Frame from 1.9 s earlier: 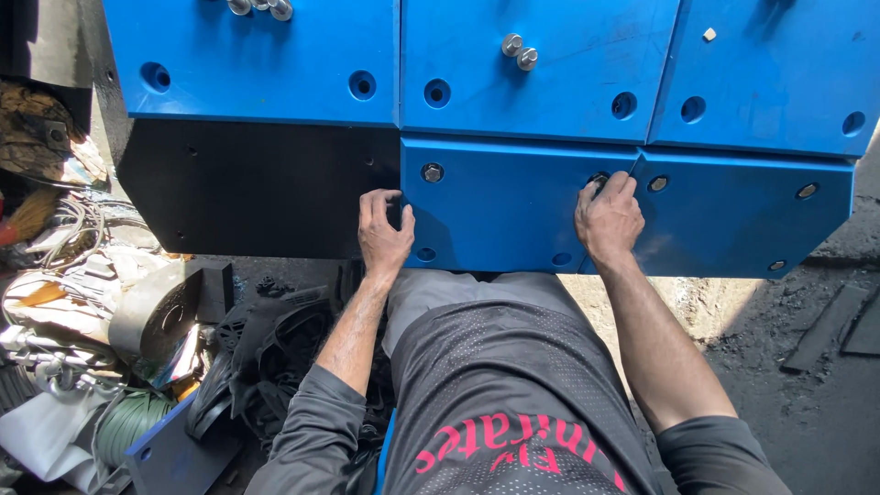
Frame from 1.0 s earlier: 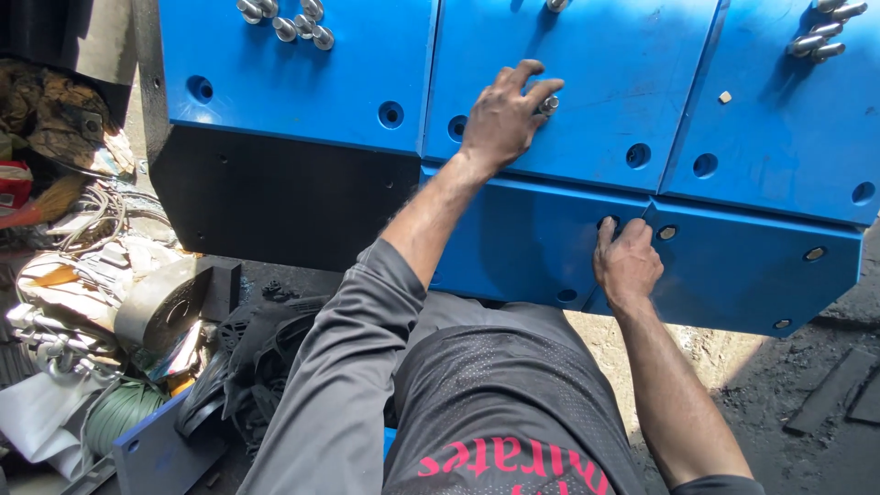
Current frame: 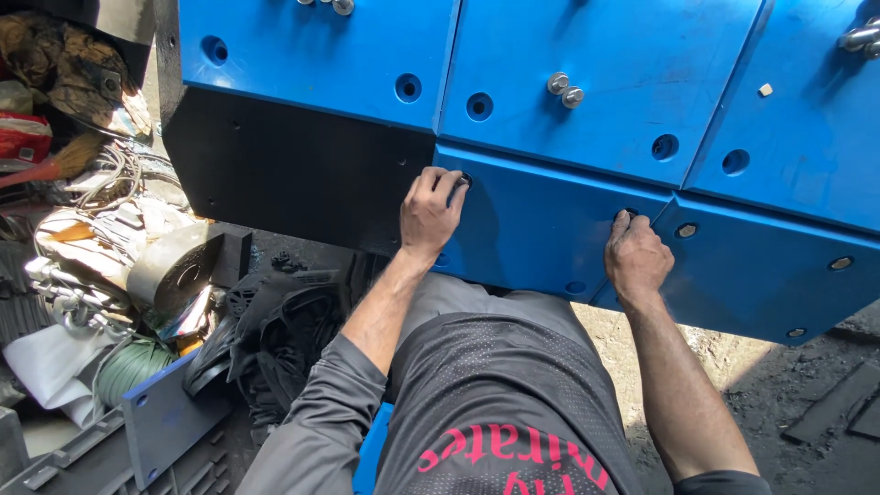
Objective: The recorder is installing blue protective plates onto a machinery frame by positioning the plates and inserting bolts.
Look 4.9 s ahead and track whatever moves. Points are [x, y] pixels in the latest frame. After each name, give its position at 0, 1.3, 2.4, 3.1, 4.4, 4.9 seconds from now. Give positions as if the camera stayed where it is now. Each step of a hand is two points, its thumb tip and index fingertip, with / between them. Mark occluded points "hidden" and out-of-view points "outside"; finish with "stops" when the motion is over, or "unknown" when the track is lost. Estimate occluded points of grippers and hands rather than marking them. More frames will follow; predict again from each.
steel hex bolt: [628, 216] hidden [644, 198] stops
steel hex bolt: [462, 180] hidden hidden [500, 163] stops
steel hex bolt: [572, 98] [572, 98] [572, 98] [567, 266] [614, 281] [614, 283]
steel hex bolt: [558, 84] [558, 84] [558, 84] [524, 271] hidden hidden
left hand: [466, 182]/[460, 175] [461, 192]/[468, 184] [548, 128]/[552, 99] [542, 254]/[539, 252] [539, 261]/[526, 269] [535, 263]/[523, 271]
right hand: [619, 219]/[632, 233] [618, 217]/[632, 229] [600, 224]/[606, 240] [559, 268]/[558, 254] [593, 280]/[601, 281] [589, 272]/[603, 277]

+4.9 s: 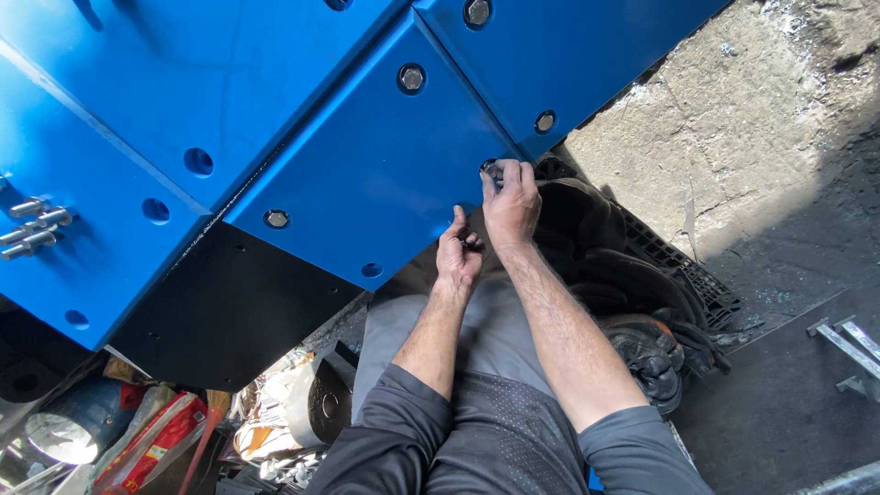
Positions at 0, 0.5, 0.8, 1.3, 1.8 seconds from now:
right hand: [483, 175]/[498, 165] [486, 167]/[499, 173] [498, 157]/[505, 178] [489, 165]/[507, 174] [495, 166]/[499, 185]

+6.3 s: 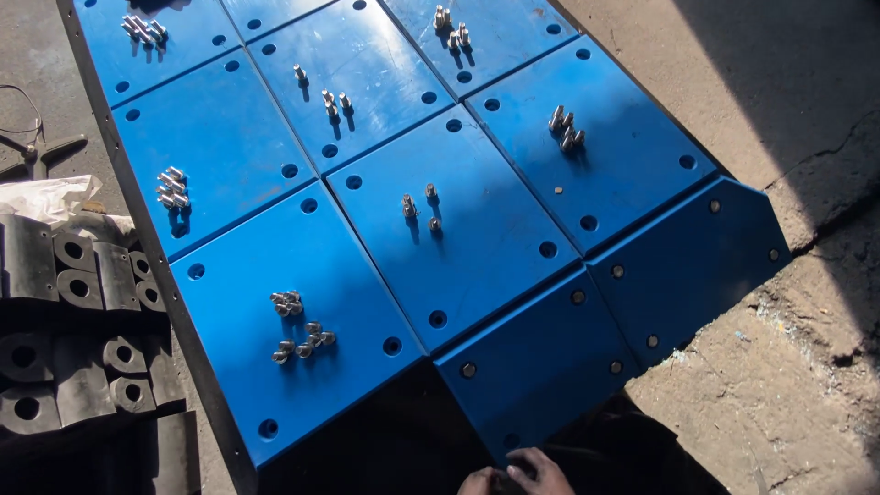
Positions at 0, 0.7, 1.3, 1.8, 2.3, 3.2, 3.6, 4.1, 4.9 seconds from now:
steel hex bolt: hidden outside [499, 492] [504, 479] stops
left hand: [495, 487]/[504, 485] [489, 494]/outside [473, 487]/outside [457, 484]/[476, 482] [454, 485]/[480, 494] [466, 487]/[487, 493] stops
right hand: [515, 459]/[518, 453] outside outside/[497, 491] [497, 484]/[507, 476] [493, 487]/[503, 477] [499, 479]/[505, 491] [508, 491]/outside [501, 478]/[511, 485] [506, 478]/outside

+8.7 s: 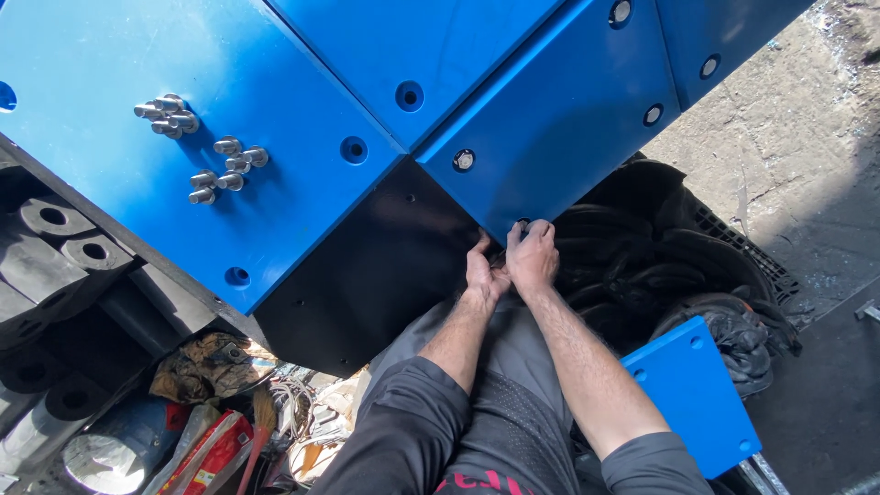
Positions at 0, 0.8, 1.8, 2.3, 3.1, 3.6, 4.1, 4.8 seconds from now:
blue plate with cut corner: [694, 393] [694, 393] [694, 393] [694, 393] [694, 393] [694, 393] [694, 393] [876, 434]
steel hex bolt: [523, 226] hidden hidden hidden hidden [482, 244] [543, 106] [543, 106]
left hand: [482, 228]/[505, 231] [475, 228]/[498, 237] [488, 230]/[472, 202] [478, 258]/[482, 229] [494, 275]/[475, 234] [487, 267]/[474, 243] [497, 307]/[487, 270] [478, 331]/[481, 318]
right hand: [513, 223]/[529, 226] [482, 183]/[495, 172] [504, 190]/[511, 198] [521, 250]/[517, 235] [502, 255]/[509, 247] [491, 250]/[506, 256] [570, 298]/[571, 304] [701, 401]/[696, 399]

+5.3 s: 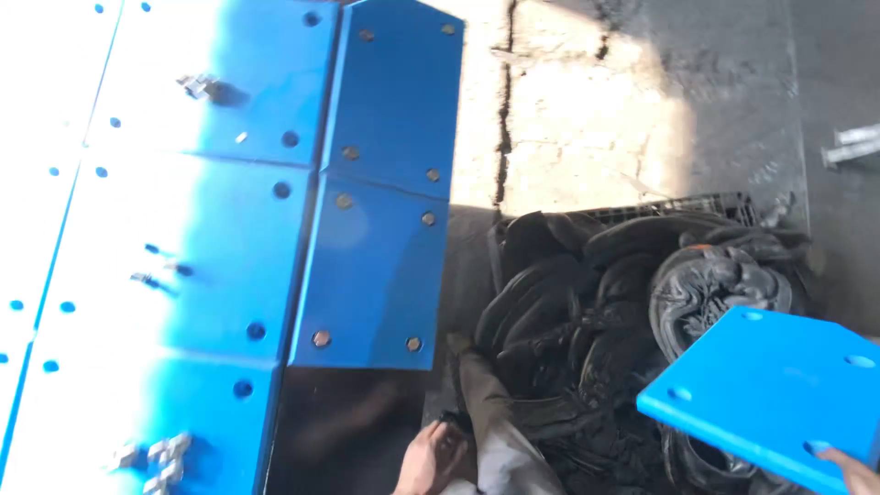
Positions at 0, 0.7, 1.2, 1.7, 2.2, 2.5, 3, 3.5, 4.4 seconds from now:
blue plate with cut corner: [671, 392] outside outside outside outside outside [227, 493] outside outside
left hand: [461, 450]/[448, 433] outside outside outside outside outside outside outside outside

